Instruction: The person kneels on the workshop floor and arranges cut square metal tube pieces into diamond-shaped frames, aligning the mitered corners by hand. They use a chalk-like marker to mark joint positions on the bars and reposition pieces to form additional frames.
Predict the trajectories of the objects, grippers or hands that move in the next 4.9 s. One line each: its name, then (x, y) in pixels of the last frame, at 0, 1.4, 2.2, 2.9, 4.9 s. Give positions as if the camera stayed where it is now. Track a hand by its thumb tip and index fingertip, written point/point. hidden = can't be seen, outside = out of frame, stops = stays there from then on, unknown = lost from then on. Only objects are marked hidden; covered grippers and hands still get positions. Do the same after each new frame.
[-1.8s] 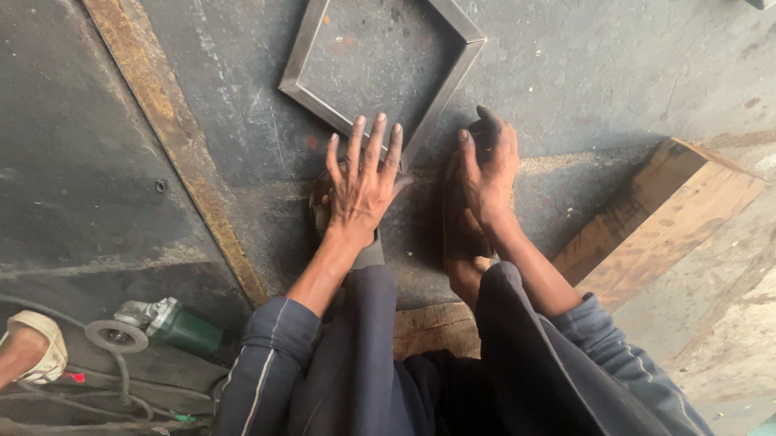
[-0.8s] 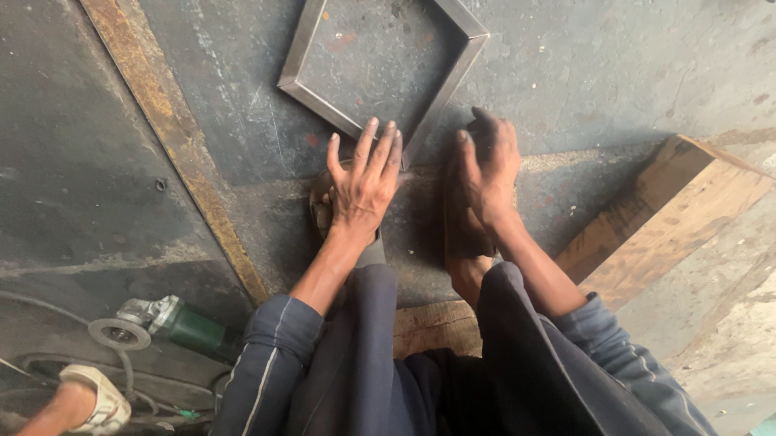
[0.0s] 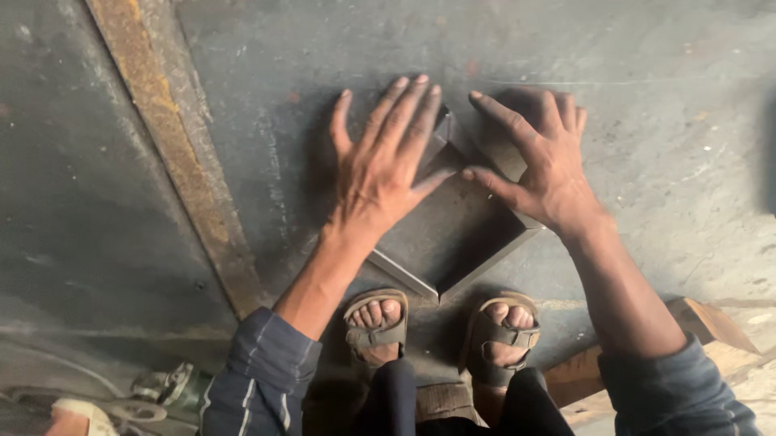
left hand: (450, 179)/(433, 91) (432, 141)/(436, 94) (438, 137)/(441, 87) (441, 136)/(434, 90) unknown
right hand: (467, 172)/(479, 95) (461, 160)/(459, 99) (467, 151)/(463, 97) (471, 144)/(472, 93) (553, 232)/(556, 207)

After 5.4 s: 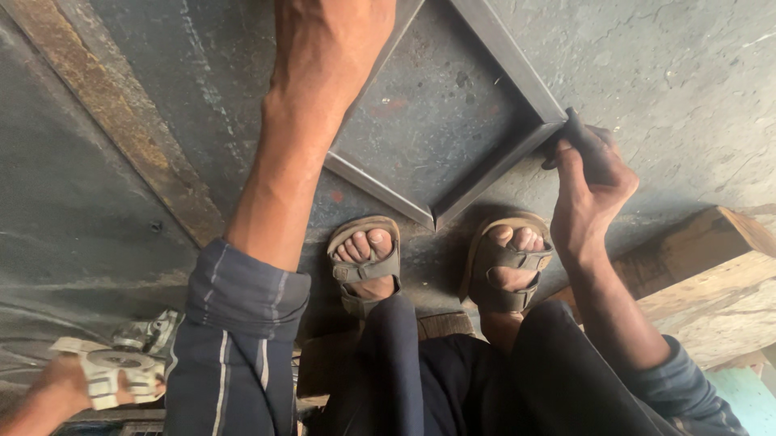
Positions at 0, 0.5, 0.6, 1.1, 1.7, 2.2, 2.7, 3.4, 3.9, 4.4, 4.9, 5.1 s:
wooden block: (677, 279) (677, 279) (677, 279) (677, 279) (677, 279) (677, 279) (677, 279) (677, 279) (677, 279) (677, 279) (642, 272) (711, 285)
right hand: (564, 142)/(567, 116) (566, 160)/(592, 127) (544, 181)/(552, 170) (464, 241)/(462, 224) (450, 239)/(456, 223) (454, 234)/(461, 224) (459, 233)/(460, 224) (462, 245)/(452, 224) (461, 245)/(451, 227) (592, 218)/(603, 213) (618, 249)/(722, 261) (590, 262)/(667, 270)

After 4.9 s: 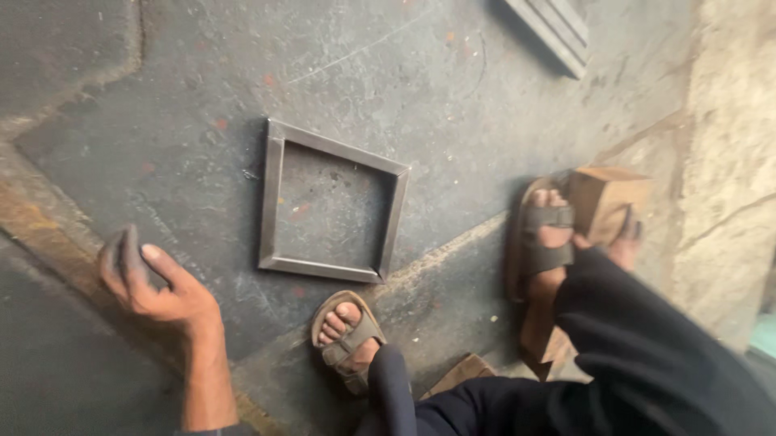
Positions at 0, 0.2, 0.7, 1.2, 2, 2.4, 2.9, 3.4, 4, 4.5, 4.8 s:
mitered square metal tube: (540, 30) (540, 30) (540, 30) (540, 30) (479, 91) (532, 118) (501, 109) (475, 125) (462, 95) (462, 79) (465, 81)
mitered square metal tube: (552, 25) (552, 25) (552, 25) (552, 25) (486, 77) (549, 105) (557, 64) (553, 55) (574, 14) (561, 21) (557, 54)
mitered square metal tube: (564, 19) (564, 19) (564, 19) (564, 19) (506, 60) (573, 91) (577, 54) (584, 47) outside stops
wooden block: (588, 242) (643, 224) hidden hidden hidden hidden hidden hidden hidden hidden hidden
left hand: (145, 248)/(130, 230) (47, 280)/(22, 257) (194, 377)/(181, 377) (337, 383)/(330, 385) (475, 311)/(463, 310) (512, 137)/(507, 125) (482, 119)/(465, 102) (464, 127)/(434, 111) (439, 105)/(423, 84) (438, 93)/(428, 64) (447, 92)/(431, 68)
right hand: (558, 234)/(632, 202) (549, 257)/(607, 231) (543, 216)/(572, 194) (645, 204)/(651, 187) (474, 123)/(469, 72) (553, 117)/(537, 109) (550, 79)/(560, 66) (535, 75)/(542, 56) (529, 25)/outside (512, 46)/(521, 23) (516, 72)/(517, 39)

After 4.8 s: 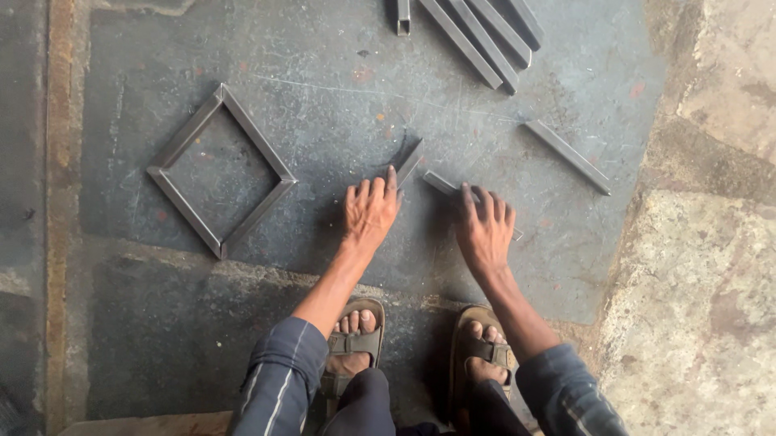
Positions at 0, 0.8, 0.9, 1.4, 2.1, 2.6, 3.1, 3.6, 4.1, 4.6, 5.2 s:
mitered square metal tube: (392, 178) (399, 178) (400, 177) (403, 171) (402, 162) (400, 162) (401, 161) (401, 160) (402, 171) stops
mitered square metal tube: (472, 205) (467, 173) (466, 172) (465, 167) (463, 160) (463, 160) (464, 159) (463, 158) (465, 170) stops
mitered square metal tube: (569, 156) (569, 156) (569, 156) (569, 156) (569, 156) (569, 156) (569, 156) (569, 156) (570, 154) (471, 247) (419, 242)
left hand: (400, 191)/(392, 164) (406, 189)/(403, 160) (406, 190)/(403, 161) (409, 186)/(408, 154) (404, 178)/(405, 144) (402, 174)/(404, 144) (404, 181)/(404, 145) (406, 179)/(405, 144) (363, 171)/(353, 155) (360, 247)/(358, 232) (364, 234)/(349, 219)
right hand: (461, 212)/(466, 186) (454, 177)/(457, 155) (452, 175)/(456, 154) (450, 171)/(453, 152) (449, 167)/(450, 146) (449, 166)/(448, 147) (447, 164)/(447, 141) (445, 161)/(447, 140) (545, 159)/(571, 131) (473, 261)/(483, 249) (432, 259)/(431, 242)

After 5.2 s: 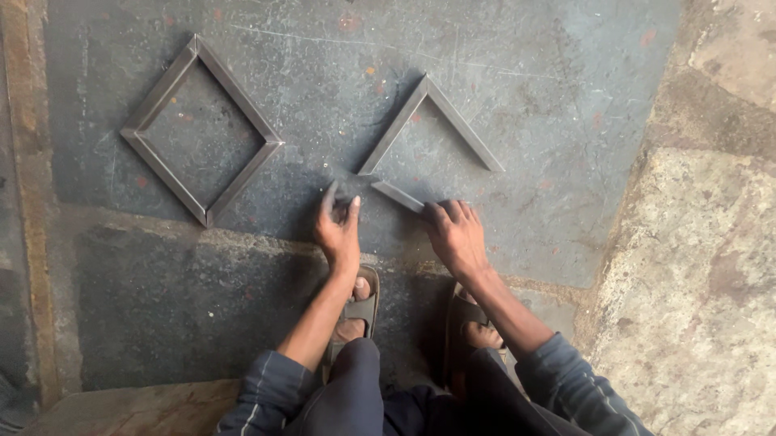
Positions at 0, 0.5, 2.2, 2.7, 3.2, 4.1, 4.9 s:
mitered square metal tube: (413, 205) (402, 204) (402, 214) stops
mitered square metal tube: hidden hidden hidden hidden (583, 111) (550, 222) (550, 222)
left hand: (357, 200)/(341, 184) (353, 191)/(349, 175) (356, 211)/(352, 196) (355, 209)/(352, 195) (350, 201)/(345, 184) (354, 194)/(350, 178) (352, 192)/(349, 177)

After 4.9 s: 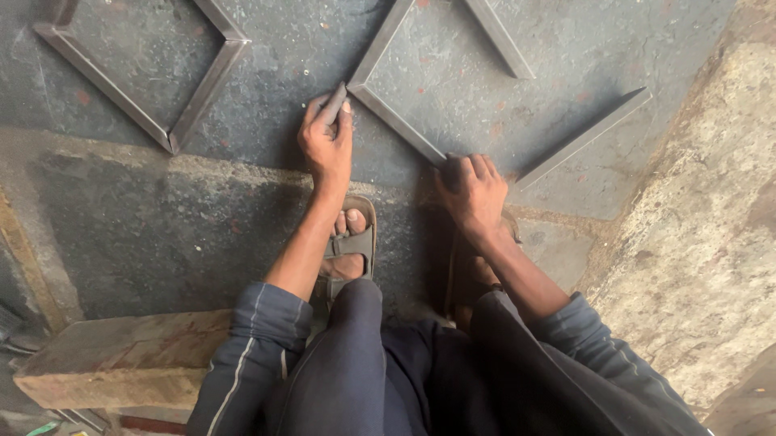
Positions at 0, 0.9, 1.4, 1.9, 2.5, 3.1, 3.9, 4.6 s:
mitered square metal tube: (583, 138) (583, 138) (583, 138) (583, 138) (589, 139) (600, 148) (492, 148) (500, 136)
right hand: (439, 172)/(452, 159) (436, 174)/(449, 161) (436, 174)/(451, 161) (434, 172)/(450, 160) (576, 136)/(622, 141) (583, 149)/(599, 147) (483, 147)/(496, 159) (486, 133)/(501, 145)

